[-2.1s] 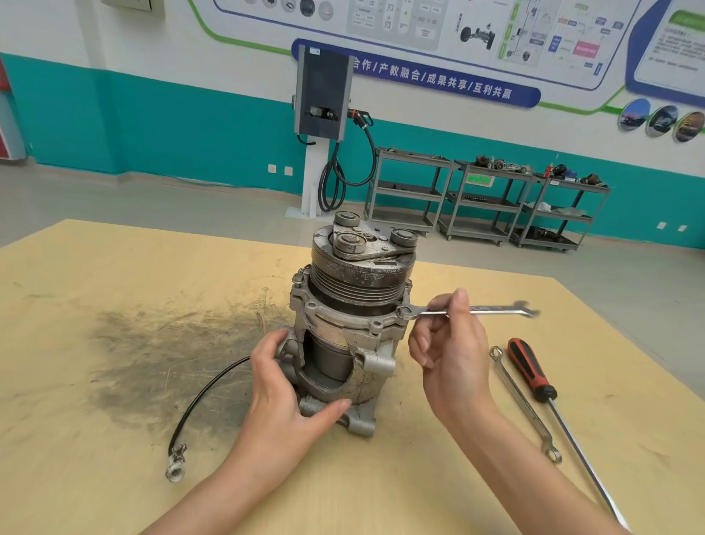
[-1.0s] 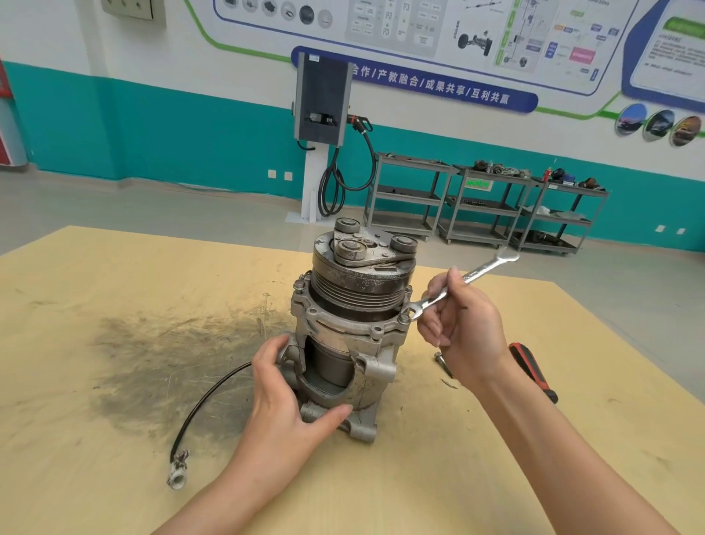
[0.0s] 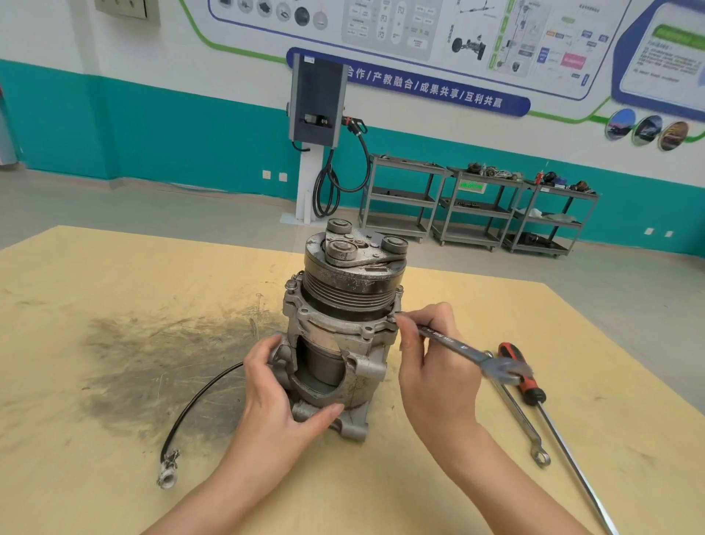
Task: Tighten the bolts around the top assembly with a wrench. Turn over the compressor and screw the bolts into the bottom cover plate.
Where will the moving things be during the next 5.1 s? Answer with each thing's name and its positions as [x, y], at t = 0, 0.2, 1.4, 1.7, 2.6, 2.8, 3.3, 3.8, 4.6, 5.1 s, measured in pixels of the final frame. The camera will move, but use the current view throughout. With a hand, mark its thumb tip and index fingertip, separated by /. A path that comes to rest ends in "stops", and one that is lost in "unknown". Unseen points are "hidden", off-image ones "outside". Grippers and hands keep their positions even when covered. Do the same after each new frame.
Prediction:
grey metal compressor: [344, 329] [343, 328] [342, 333] [341, 331] [350, 348] [341, 335] [337, 333] [332, 344] [215, 356] [230, 364]
silver open-end wrench: [454, 345] [410, 347] [432, 234] [461, 399] [441, 418] [443, 420] [447, 426] [452, 432] stops
left hand: [341, 409]/[280, 337] [341, 409]/[283, 334] [339, 398]/[270, 325] [332, 391]/[266, 327] [411, 257]/[389, 175] [418, 264]/[401, 219] [404, 268]/[391, 233] [362, 287]/[358, 227] [131, 372]/[133, 261] [146, 382]/[146, 294]
right hand: [407, 308]/[404, 324] [392, 307]/[398, 328] [412, 261]/[429, 282] [449, 401]/[470, 442] [431, 404]/[454, 416] [403, 369]/[422, 388] [426, 377]/[421, 401] [405, 358]/[384, 365] [322, 295]/[303, 316] [337, 295]/[320, 308]

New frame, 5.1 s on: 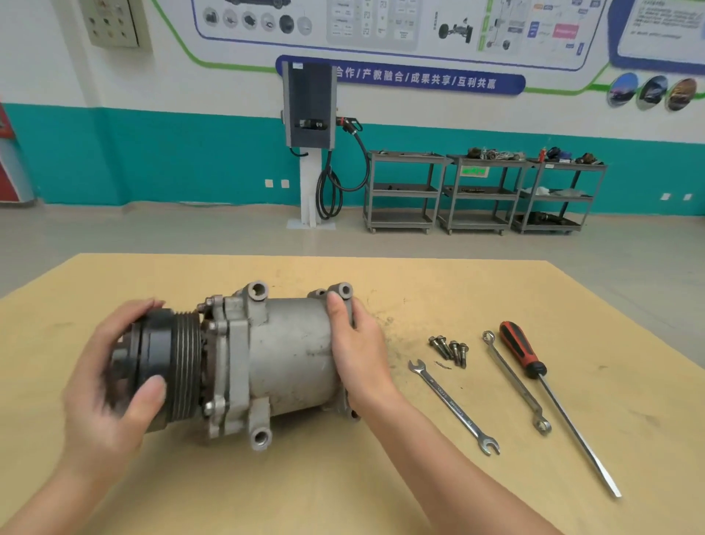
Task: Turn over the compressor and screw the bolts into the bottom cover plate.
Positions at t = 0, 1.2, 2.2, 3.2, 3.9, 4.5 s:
grey metal compressor: [240, 362] [339, 355] [340, 354] [331, 318] [269, 348] [274, 352]
left hand: [165, 381]/[158, 306] [276, 384]/[265, 317] [253, 355]/[258, 318] [267, 376]/[261, 324] [269, 430]/[252, 331] [283, 422]/[264, 350]
right hand: [330, 290]/[316, 304] [415, 319]/[412, 291] [398, 297]/[401, 277] [326, 246]/[344, 193] [183, 284]/[161, 220] [222, 290]/[213, 235]

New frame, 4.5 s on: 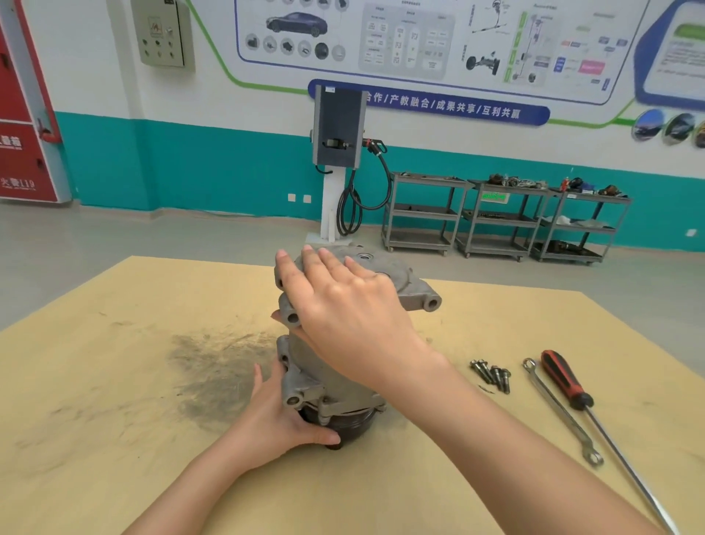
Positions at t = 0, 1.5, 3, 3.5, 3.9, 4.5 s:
grey metal compressor: [336, 364] [405, 335] stops
steel hex bolt: [506, 379] [511, 371] [475, 255] [466, 261] [468, 263] hidden
left hand: [344, 433]/[329, 361] [394, 416]/[350, 342] [408, 416]/[355, 335] [411, 418]/[357, 337] [412, 418]/[358, 336] [411, 418]/[351, 333]
right hand: [302, 301]/[301, 250] [502, 365]/[503, 372] [457, 249]/[454, 236] [442, 255]/[441, 253] [446, 260]/[438, 253] [443, 259]/[444, 248]

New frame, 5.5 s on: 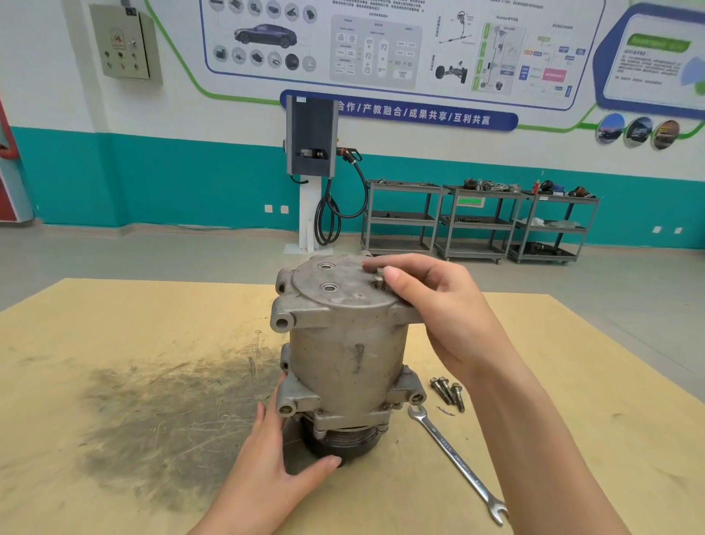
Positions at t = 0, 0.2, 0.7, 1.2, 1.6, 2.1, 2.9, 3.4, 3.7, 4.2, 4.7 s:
left hand: [342, 458]/[294, 364] [341, 459]/[293, 364] [340, 459]/[296, 367] [339, 462]/[296, 369] [340, 462]/[298, 369] [339, 460]/[299, 373] [340, 461]/[305, 378] [341, 460]/[302, 377] [339, 457]/[306, 378] [340, 463]/[313, 383] [341, 464]/[314, 390]
right hand: [383, 271]/[366, 266] [368, 272]/[377, 272] [374, 265]/[375, 265] [379, 272]/[363, 264] [380, 267]/[364, 263] [373, 269]/[362, 269] [378, 270]/[362, 263] [381, 264]/[368, 259] [374, 267]/[375, 270] [363, 267]/[375, 270] [362, 266]/[367, 270]

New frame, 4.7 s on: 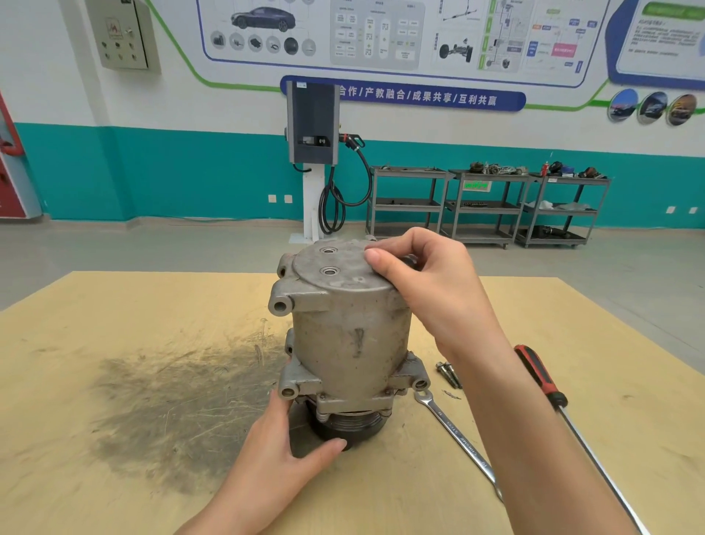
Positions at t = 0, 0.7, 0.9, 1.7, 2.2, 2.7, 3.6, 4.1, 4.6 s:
left hand: [347, 446]/[319, 375] [344, 445]/[316, 370] [345, 443]/[317, 373] [345, 443]/[317, 376] [346, 442]/[317, 371] [347, 444]/[318, 369] [346, 441]/[309, 361] [347, 438]/[301, 353] [346, 437]/[304, 349]
right hand: [363, 250]/[369, 253] [375, 257]/[362, 256] [360, 255]/[377, 267] [369, 256]/[371, 257] [367, 257]/[382, 258] [368, 256]/[372, 253] [369, 257]/[371, 259] [430, 237]/[419, 239] [428, 355]/[448, 344]

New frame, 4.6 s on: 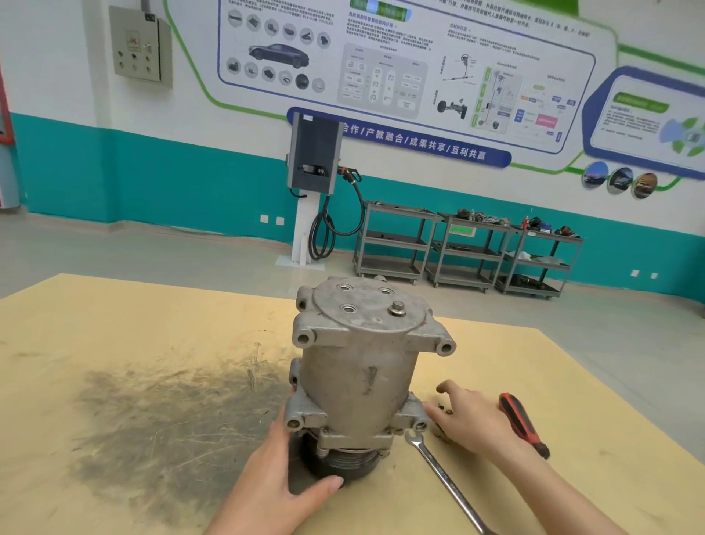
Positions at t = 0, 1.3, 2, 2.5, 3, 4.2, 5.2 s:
bunch of three steel bolts: [443, 410] [398, 251] [393, 271] [391, 269] [387, 255] [349, 268] [366, 272]
left hand: [344, 477]/[306, 381] [340, 471]/[307, 378] [340, 470]/[303, 374] [337, 469]/[305, 382] [335, 473]/[309, 389] [338, 466]/[307, 383] [335, 466]/[305, 385]
right hand: [420, 397]/[438, 387] [371, 237]/[380, 259] [370, 263]/[376, 275] [370, 259]/[387, 262] [356, 233]/[364, 244] [320, 271]/[335, 264] [358, 237]/[338, 216]

